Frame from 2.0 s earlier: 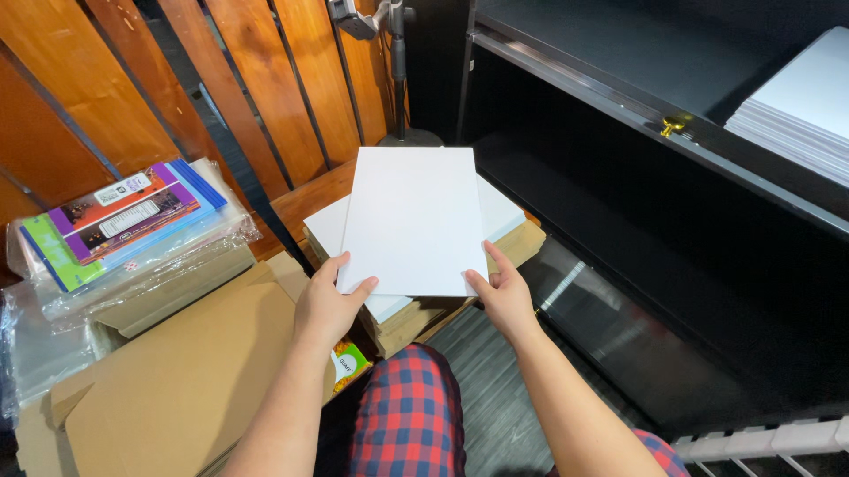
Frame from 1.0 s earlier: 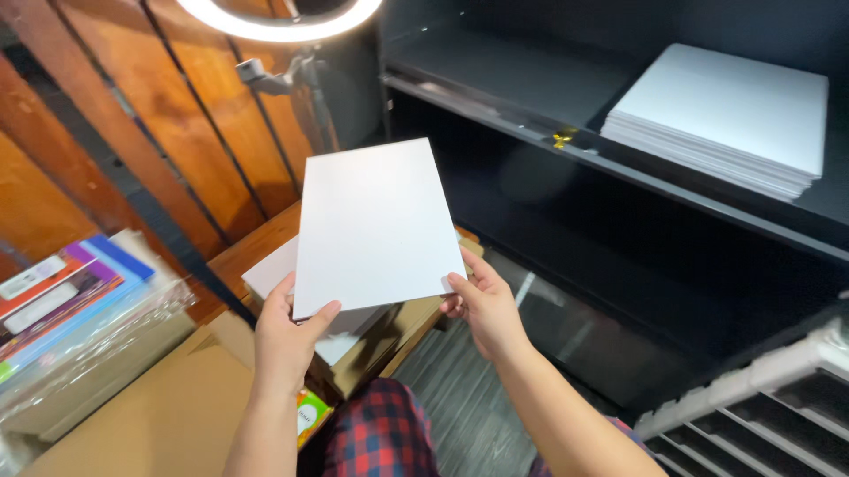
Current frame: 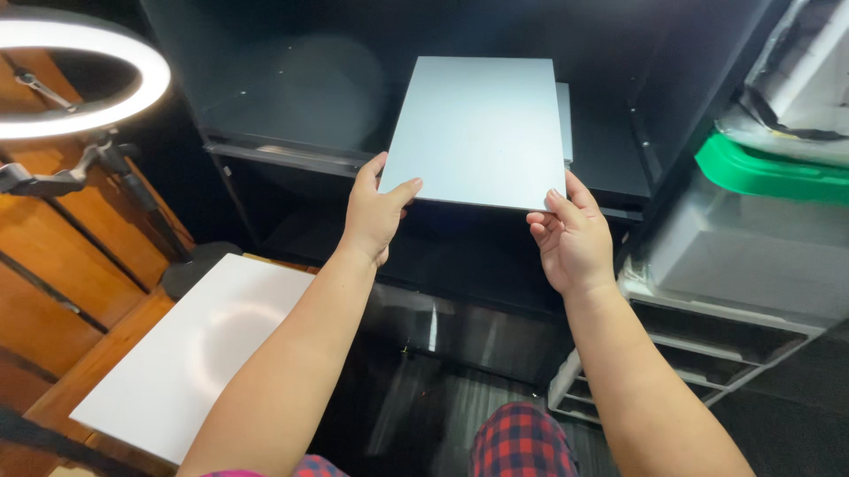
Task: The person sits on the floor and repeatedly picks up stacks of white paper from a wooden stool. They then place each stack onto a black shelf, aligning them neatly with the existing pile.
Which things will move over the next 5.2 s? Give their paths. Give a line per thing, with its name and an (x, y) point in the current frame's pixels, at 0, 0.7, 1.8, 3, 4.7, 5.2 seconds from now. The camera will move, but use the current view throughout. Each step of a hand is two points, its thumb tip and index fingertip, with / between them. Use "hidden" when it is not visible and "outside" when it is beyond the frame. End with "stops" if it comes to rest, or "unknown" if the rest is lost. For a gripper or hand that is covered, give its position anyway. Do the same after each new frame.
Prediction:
thin stack of white paper: (478, 129) (503, 133) (501, 127) (505, 112) stops
left hand: (420, 180)/(383, 158) (429, 167)/(411, 157) (411, 167)/(408, 151) (427, 140)/(428, 135) (445, 358)/(450, 351) (414, 448)/(409, 438)
right hand: (550, 191)/(556, 169) (567, 193)/(574, 179) (562, 188)/(558, 172) (560, 161)/(554, 150) (763, 289)/(756, 281) unknown

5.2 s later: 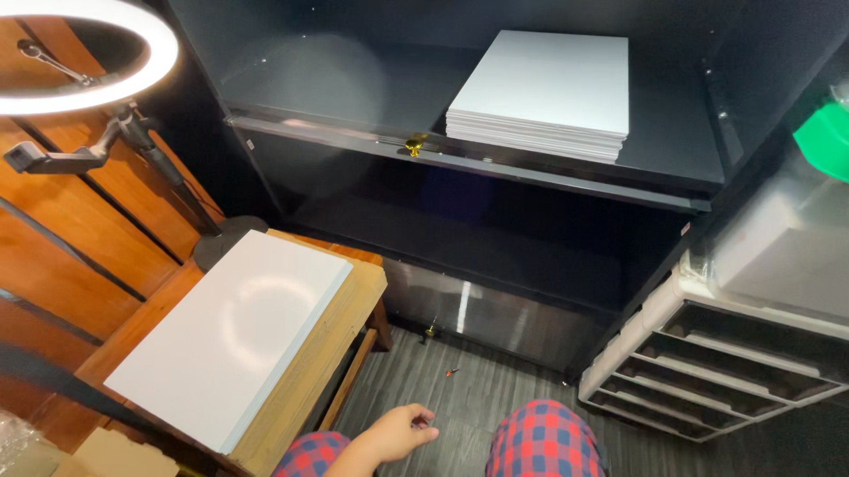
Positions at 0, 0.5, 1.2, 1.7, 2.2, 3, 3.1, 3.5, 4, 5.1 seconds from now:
left hand: (436, 433)/(433, 421) (439, 442)/(437, 429) (440, 447)/(440, 437) (432, 432)/(430, 419) (431, 424)/(432, 415) (142, 380)/(130, 370) (134, 382)/(109, 375) (149, 384)/(119, 380) (148, 377)/(115, 376) (155, 365)/(153, 364)

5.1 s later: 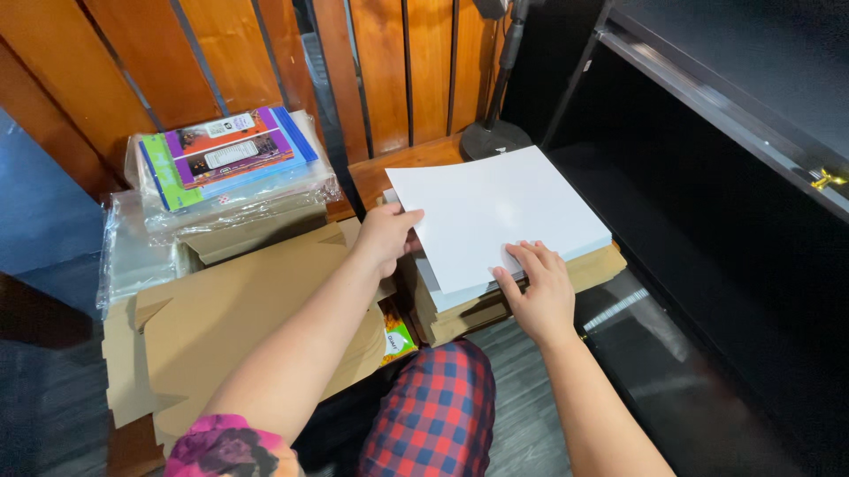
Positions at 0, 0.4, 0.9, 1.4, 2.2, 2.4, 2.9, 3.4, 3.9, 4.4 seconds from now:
thin stack of glossy white paper: (494, 215) (494, 212) (499, 220) (488, 227) (508, 224) (509, 225) (511, 222) (523, 218) (693, 147) outside
left hand: (426, 210)/(416, 207) (430, 221)/(424, 223) (431, 237)/(429, 237) (429, 252)/(400, 236) (446, 277)/(429, 253) (447, 277)/(430, 254) (447, 271)/(432, 255) (449, 260)/(436, 238) (588, 222)/(567, 159) outside
right hand: (493, 271)/(508, 251) (504, 275)/(499, 286) (482, 287)/(503, 270) (522, 290)/(534, 261) (572, 280)/(568, 273) (573, 280)/(568, 274) (574, 292)/(570, 280) (589, 280)/(594, 258) (782, 267)/(793, 220) outside

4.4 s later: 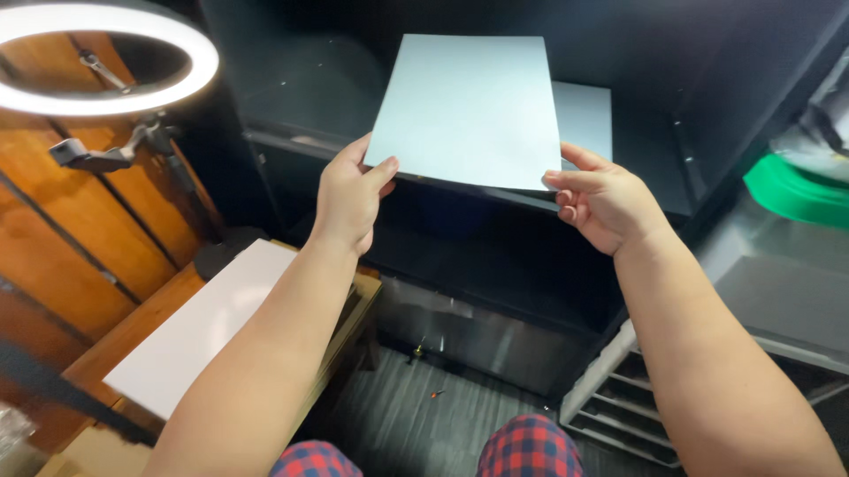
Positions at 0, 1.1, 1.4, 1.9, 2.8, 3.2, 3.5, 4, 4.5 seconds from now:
thin stack of glossy white paper: (468, 110) (553, 103) (549, 107) (553, 111) (555, 109) (557, 109) (558, 108) (554, 112) (551, 115)
left hand: (400, 157)/(382, 133) (485, 122)/(473, 111) (486, 130)/(473, 120) (490, 140)/(467, 125) (485, 141)/(464, 126) (486, 139)/(465, 127) (486, 139)/(464, 127) (484, 141)/(465, 124) (516, 179)/(510, 140)
right hand: (546, 179)/(550, 143) (590, 145)/(604, 125) (592, 154)/(606, 135) (590, 161)/(603, 146) (598, 159)/(608, 146) (596, 167)/(602, 154) (596, 166)/(600, 154) (595, 166)/(596, 162) (596, 168)/(599, 164)

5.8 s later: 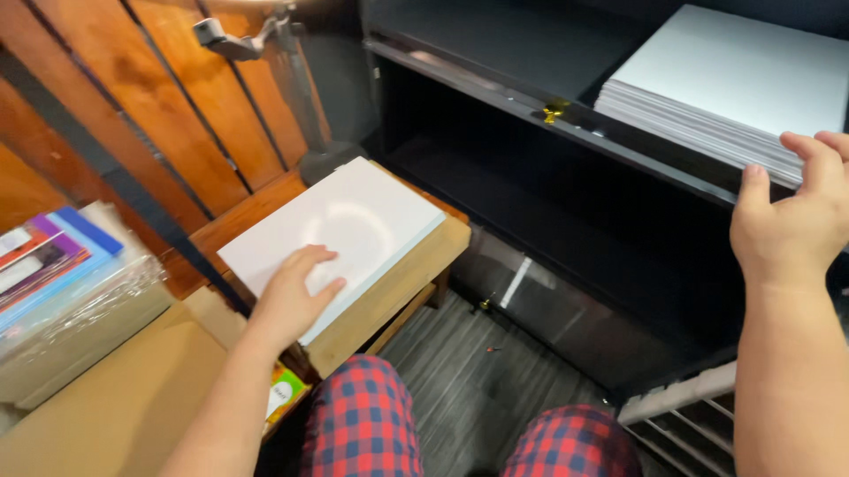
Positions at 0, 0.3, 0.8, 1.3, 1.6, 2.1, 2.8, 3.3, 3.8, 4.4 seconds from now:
left hand: (342, 282)/(338, 257) (271, 268)/(257, 253) (260, 272)/(240, 263) (257, 272)/(238, 262) (256, 273)/(241, 262) (262, 271)/(223, 243) (260, 265)/(229, 239) (262, 263)/(230, 235) (244, 236)/(237, 228) (248, 249)/(240, 250)
right hand: (754, 167)/(780, 140) (561, 198)/(566, 187) (381, 278)/(381, 260) (355, 288)/(357, 260) (355, 288)/(358, 261) (357, 287)/(361, 260) (356, 287)/(360, 260) (357, 287)/(361, 261) (376, 280)/(406, 256) (384, 290)/(414, 259)

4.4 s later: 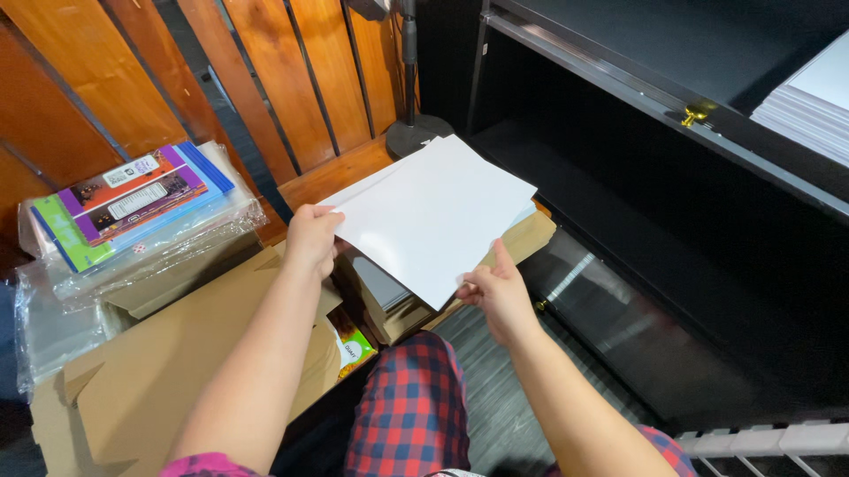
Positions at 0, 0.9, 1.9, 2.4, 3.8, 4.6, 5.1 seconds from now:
thin stack of glossy white paper: (430, 216) (448, 223) (447, 220) (448, 219) outside outside outside
left hand: (341, 212)/(331, 211) (376, 283)/(373, 277) (393, 288)/(381, 267) (397, 281)/(378, 261) (742, 78)/(725, 34) outside outside
right hand: (468, 273)/(498, 248) (516, 250)/(518, 231) (519, 270)/(523, 252) (517, 265)/(520, 249) outside outside outside

